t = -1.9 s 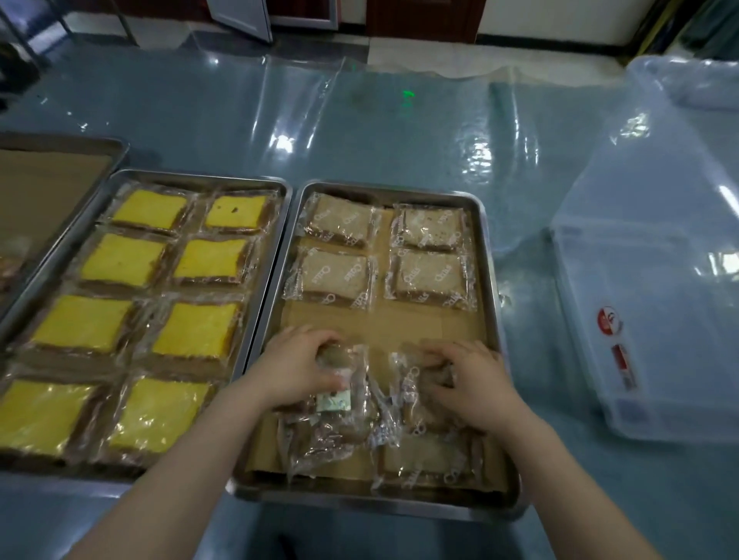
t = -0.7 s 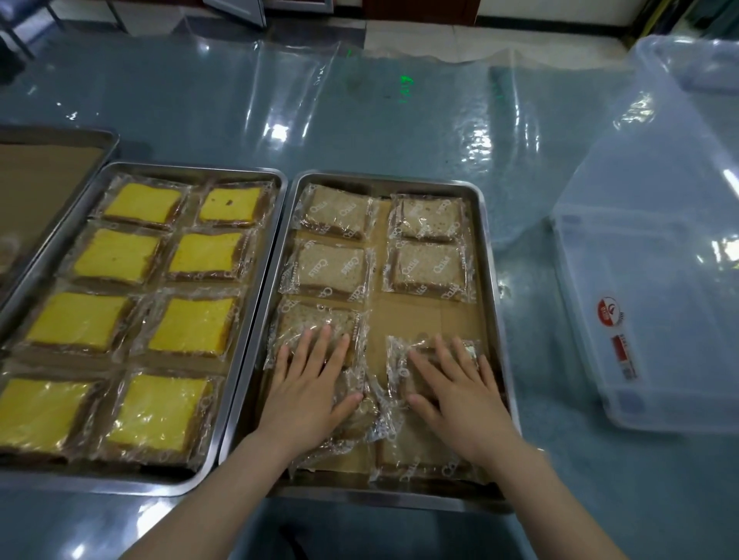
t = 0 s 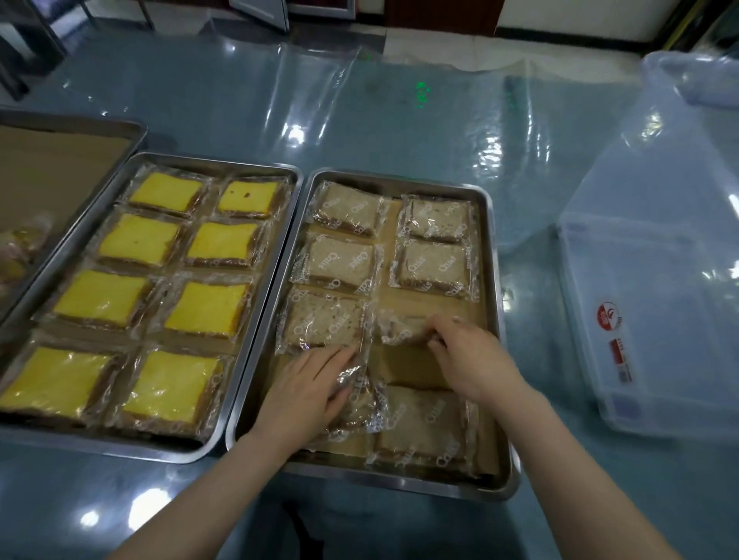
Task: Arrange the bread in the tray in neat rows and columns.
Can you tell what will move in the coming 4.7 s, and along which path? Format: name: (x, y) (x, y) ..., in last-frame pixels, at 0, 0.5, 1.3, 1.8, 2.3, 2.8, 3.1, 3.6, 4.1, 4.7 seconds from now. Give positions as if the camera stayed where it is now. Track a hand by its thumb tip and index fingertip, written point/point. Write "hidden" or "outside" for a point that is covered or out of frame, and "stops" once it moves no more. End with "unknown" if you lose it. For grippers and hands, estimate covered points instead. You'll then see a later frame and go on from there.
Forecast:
wrapped brown bread slice: (335, 400) (328, 393) (335, 396) (311, 382) (315, 400) (311, 402) (320, 404) stops
left hand: (348, 389)/(351, 351) (349, 381)/(349, 341) (343, 396)/(328, 352) (329, 401)/(332, 375) (324, 423)/(347, 382) (326, 410)/(344, 374) (357, 383)/(346, 311) (372, 413)/(367, 337) (378, 325)/(370, 272) (344, 291)/(328, 237)
right hand: (433, 336)/(424, 329) (394, 353)/(395, 311) (425, 413)/(427, 384) (454, 396)/(433, 363) (377, 415)/(399, 363) (388, 416)/(413, 357) (390, 365)/(410, 314) (389, 369)/(403, 318) (394, 310)/(408, 267) (365, 285)/(378, 240)

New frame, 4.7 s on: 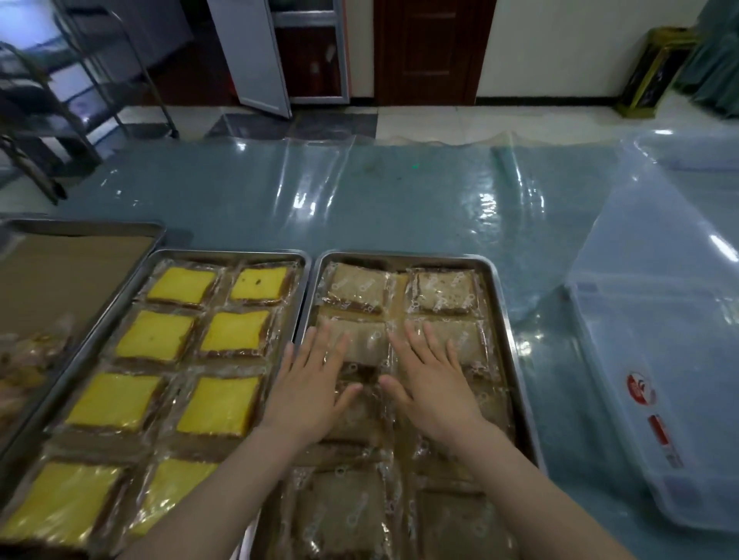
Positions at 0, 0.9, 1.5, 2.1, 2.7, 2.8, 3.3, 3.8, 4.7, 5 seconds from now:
wrapped small yellow bun: hidden outside outside outside (33, 277) (30, 278) (46, 272) (23, 251) (6, 240) (1, 242)
wrapped small yellow bun: hidden outside outside outside (58, 264) (43, 260) (41, 255) (48, 239) (36, 234) (38, 237)
left hand: (361, 380)/(342, 326) outside outside outside (1, 269)/(14, 253) outside/(8, 250) (31, 265)/(49, 248) (11, 253)/(16, 231) (8, 273)/(2, 238) outside
right hand: (382, 373)/(391, 324) outside outside outside/(13, 310) (68, 274)/(101, 256) (62, 267)/(81, 233) (39, 275)/(43, 251) (39, 263)/(52, 229) (31, 271)/(33, 237) outside/(5, 313)

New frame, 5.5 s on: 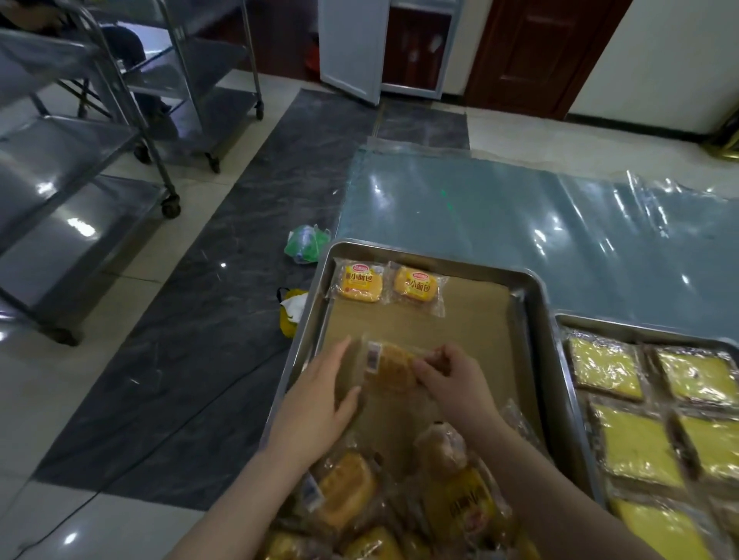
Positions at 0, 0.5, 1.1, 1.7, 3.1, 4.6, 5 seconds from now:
wrapped small yellow bun: (390, 367) (372, 362) (443, 356) (485, 344) (476, 298) stops
wrapped small yellow bun: (343, 491) (343, 491) (346, 492) (362, 389) (377, 341) (354, 319) (355, 323)
left hand: (363, 385)/(355, 332) (358, 375)/(370, 367) (347, 444)/(351, 401) (356, 396)/(377, 348) (358, 337)/(351, 332) (375, 361)/(362, 313) (381, 386)/(370, 335)
right hand: (411, 360)/(419, 363) (403, 362)/(410, 348) (440, 369)/(447, 328) (460, 350)/(467, 321) (374, 342)/(384, 339) (397, 325)/(396, 317) (442, 440)/(441, 437)

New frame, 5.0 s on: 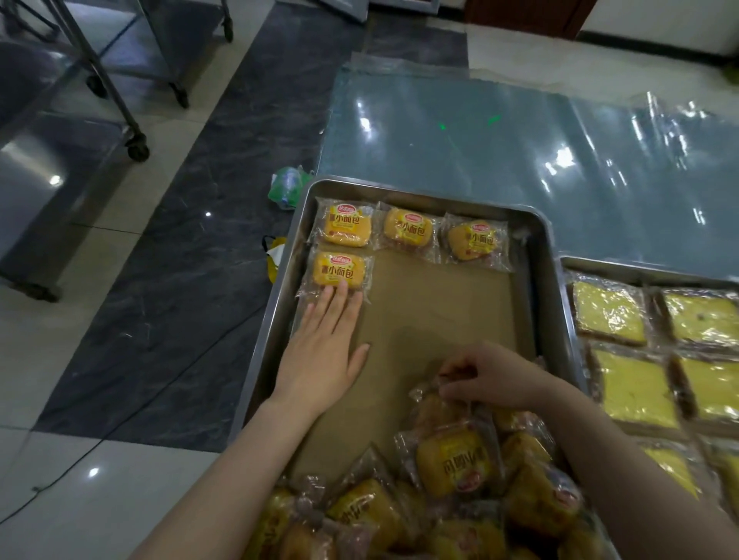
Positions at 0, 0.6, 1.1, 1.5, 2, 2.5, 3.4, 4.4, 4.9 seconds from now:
wrapped small yellow bun: (439, 410) (410, 341) (409, 337) (461, 308) (434, 309) (409, 281) (415, 284) stops
wrapped small yellow bun: (454, 462) (454, 462) (454, 462) (454, 462) (454, 462) (454, 462) (455, 354) (486, 316) (484, 283)
left hand: (369, 337)/(357, 283) (362, 329)/(378, 328) (386, 356)/(390, 338) (369, 352)/(376, 311) (368, 358)/(359, 311) stops
right hand: (435, 390)/(434, 387) (442, 323)/(437, 328) (435, 336)/(429, 329) (448, 323)/(458, 310) (437, 331)/(436, 294) (391, 320)/(411, 268) (448, 348)/(463, 322) (461, 324)/(467, 286) (451, 290)/(460, 255)

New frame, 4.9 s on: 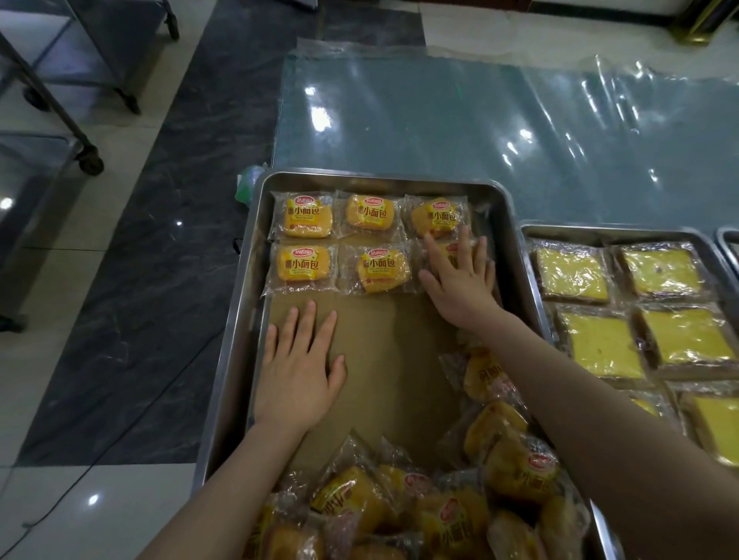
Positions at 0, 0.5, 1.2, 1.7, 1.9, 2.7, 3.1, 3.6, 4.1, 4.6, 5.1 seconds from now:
wrapped small yellow bun: (487, 375) (489, 371) (371, 321) (308, 337) (313, 339) (310, 310) (303, 314) stops
wrapped small yellow bun: (493, 427) (493, 427) (493, 427) (493, 427) (493, 427) (493, 427) (493, 427) (450, 396) (387, 330) (383, 313) (383, 313)
wrapped small yellow bun: (293, 543) (293, 543) (293, 543) (293, 543) (293, 543) (293, 543) (293, 543) (293, 543) (293, 543) (293, 543) (337, 459)
left hand: (339, 350)/(329, 306) (339, 349)/(328, 305) (328, 321)/(349, 319) (267, 310)/(281, 306) (297, 337)/(273, 283) (340, 342)/(312, 283) (332, 401)/(310, 331) (308, 457)/(301, 391) (278, 498)/(280, 438) (282, 500)/(298, 469) (299, 421)/(317, 415)
right hand: (420, 271)/(425, 234) (477, 371)/(477, 344) (405, 314)/(401, 327) (343, 337)/(351, 320) (343, 322)/(348, 318) (365, 279)/(364, 246) (469, 363)/(470, 361) (445, 357)/(419, 334) (352, 372)/(359, 312) (359, 383)/(354, 366) (355, 468)/(335, 450)

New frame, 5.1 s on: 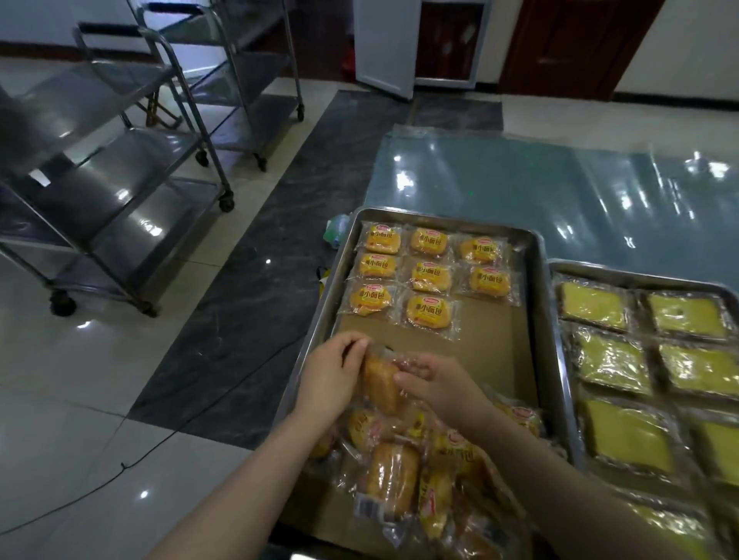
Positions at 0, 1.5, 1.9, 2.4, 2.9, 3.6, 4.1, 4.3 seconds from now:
wrapped small yellow bun: (381, 381) (493, 313) stops
wrapped small yellow bun: (323, 445) (365, 371) (355, 358) (357, 335) (354, 344) (373, 359) (369, 361) (362, 347)
left hand: (363, 340)/(373, 340) (363, 371)/(392, 330) (393, 380)/(385, 334) (387, 361)/(387, 316) (371, 378)/(362, 333) (389, 396)/(387, 378) (393, 378)/(389, 337) (388, 360)/(382, 320)
right hand: (393, 375)/(382, 361) (457, 343)/(470, 308) (423, 354)/(417, 316) (421, 330)/(413, 306) (369, 356)/(366, 317) (390, 356)/(382, 339) (427, 319)/(410, 298) (423, 309)/(421, 283)

